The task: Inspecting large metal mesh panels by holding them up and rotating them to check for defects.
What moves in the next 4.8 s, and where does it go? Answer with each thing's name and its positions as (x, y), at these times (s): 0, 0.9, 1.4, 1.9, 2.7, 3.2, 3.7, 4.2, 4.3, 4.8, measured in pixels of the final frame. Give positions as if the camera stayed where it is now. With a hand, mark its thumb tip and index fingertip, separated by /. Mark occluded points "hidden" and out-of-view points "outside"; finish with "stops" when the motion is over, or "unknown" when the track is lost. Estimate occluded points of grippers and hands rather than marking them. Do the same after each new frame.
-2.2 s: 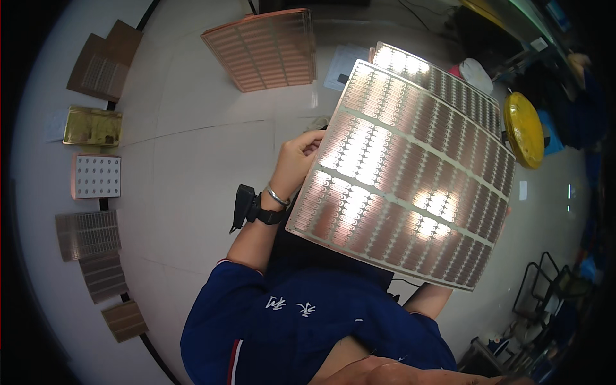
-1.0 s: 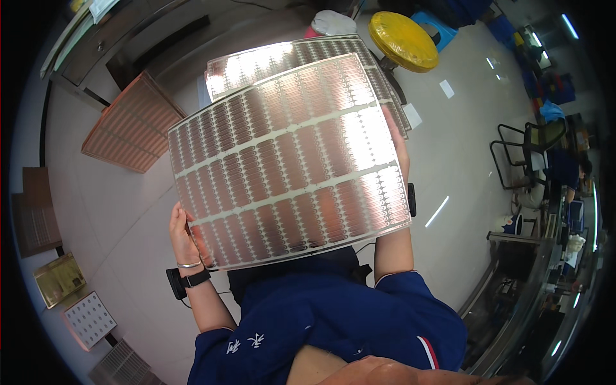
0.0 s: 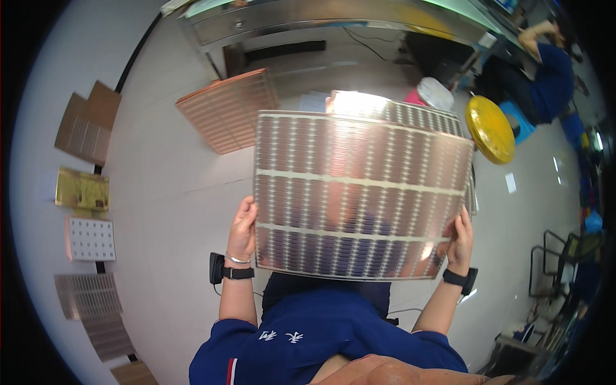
copper mesh panel: (356, 197) (240, 175) (244, 185) (227, 114) stops
copper mesh panel: (399, 111) (399, 111) (399, 111) (399, 111) (386, 178) (371, 188) (378, 195) (373, 183) (372, 182) (360, 189)
left hand: (252, 206)/(258, 198) (211, 231)/(216, 224) (235, 205)/(239, 203) (238, 124)/(248, 114) (311, 212)/(309, 210) (287, 202)/(295, 205) (278, 202)/(285, 203) (262, 199)/(269, 202) (258, 199)/(265, 202) (251, 205)/(257, 211)
right hand: (458, 216)/(459, 202) (441, 194)/(438, 177) (439, 206)/(438, 192) (457, 209)/(458, 198) (466, 230)/(471, 220) (459, 231)/(452, 228) (472, 239)/(462, 232) (471, 239)/(459, 231) (470, 239)/(457, 234) (462, 225)/(454, 223)

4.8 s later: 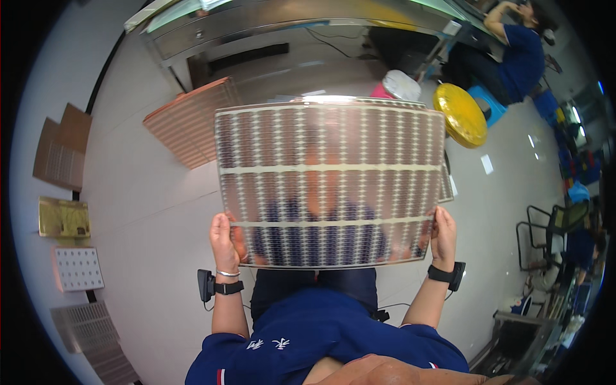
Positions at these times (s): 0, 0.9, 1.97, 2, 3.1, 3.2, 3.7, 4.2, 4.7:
copper mesh panel: (329, 188) (335, 223) (312, 164) (311, 166) (285, 170) (286, 166) (290, 168) (301, 173) (312, 174)
left hand: (224, 216)/(231, 221) (235, 214)/(226, 201) (254, 216)/(262, 200) (252, 214)/(257, 198) (218, 219)/(223, 212) (218, 221)/(221, 212) (220, 227)/(226, 215) (224, 227)/(232, 212) (223, 219)/(228, 206)
right hand: (438, 210)/(429, 209) (469, 207)/(461, 190) (411, 217)/(400, 208) (413, 217)/(402, 209) (412, 225)/(403, 233) (408, 227)/(405, 238) (404, 228)/(404, 239) (409, 219)/(402, 228) (414, 205)/(410, 190)

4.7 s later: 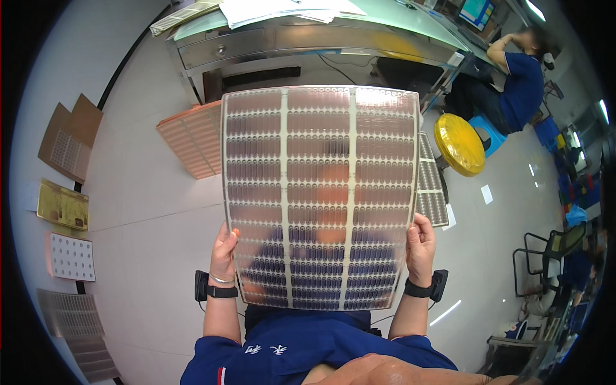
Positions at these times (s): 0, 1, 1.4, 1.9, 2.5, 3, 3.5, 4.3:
copper mesh panel: (320, 194) (313, 211) (312, 219) (318, 216) (312, 195) (308, 191) (287, 203) (220, 212)
left hand: (231, 229)/(236, 218) (233, 205)/(241, 188) (225, 204)/(243, 192) (229, 209)/(242, 198) (228, 223)/(234, 214) (229, 231)/(238, 216) (235, 255)/(247, 236) (224, 248)/(227, 244)
right hand: (413, 228)/(410, 214) (421, 195)/(415, 175) (410, 196)/(405, 179) (407, 195)/(401, 179) (403, 208)/(402, 189) (403, 208)/(406, 189) (387, 191)/(387, 179) (360, 203)/(354, 191)

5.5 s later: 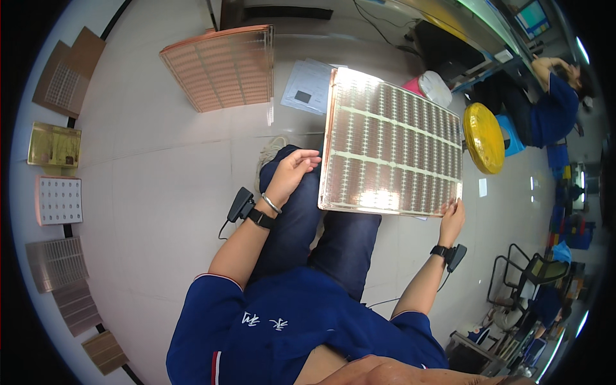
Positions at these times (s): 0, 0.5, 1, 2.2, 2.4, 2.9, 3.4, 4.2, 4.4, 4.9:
copper mesh panel: (395, 149) (396, 149) (366, 170) (387, 172) (386, 176) (379, 181) (370, 175) (357, 177) (354, 179) (359, 172)
left hand: (310, 159)/(317, 154) (311, 157)/(314, 160) (249, 165)/(258, 175) (231, 165)/(239, 168) (227, 168)/(236, 171) (248, 179)/(250, 184) (267, 185)/(276, 188) (247, 174)/(284, 187) (249, 174)/(279, 188) (267, 181)/(272, 172)
right hand: (453, 208)/(458, 199) (444, 219)/(450, 211) (435, 224)/(427, 222) (442, 233)/(432, 231) (443, 234)/(432, 235) (447, 225)/(436, 232) (446, 226)/(437, 233) (445, 225)/(437, 230) (445, 225)/(438, 231) (460, 227)/(458, 216)

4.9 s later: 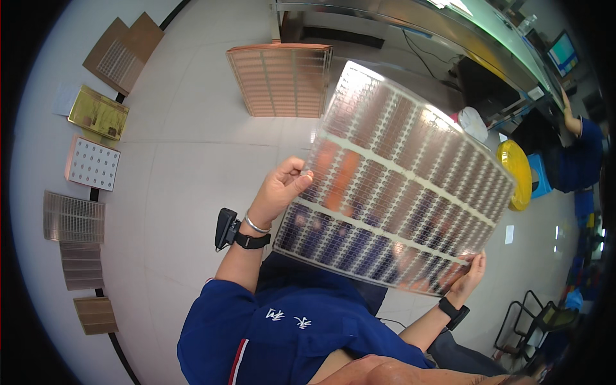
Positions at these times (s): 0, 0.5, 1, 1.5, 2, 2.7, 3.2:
copper mesh panel: (395, 183) (393, 208) (367, 203) (397, 147) (389, 166) (388, 160) (403, 172)
left hand: (311, 178)/(316, 173) (308, 167)/(313, 156) (300, 140)/(307, 129) (334, 182)/(341, 163) (311, 179)/(317, 162) (300, 181)/(304, 160) (306, 193)/(316, 171)
right hand: (480, 256)/(479, 246) (505, 252)/(504, 233) (460, 242)/(452, 233) (446, 234)/(445, 217) (474, 247)/(465, 235) (468, 248)/(458, 245) (467, 244)/(456, 235)

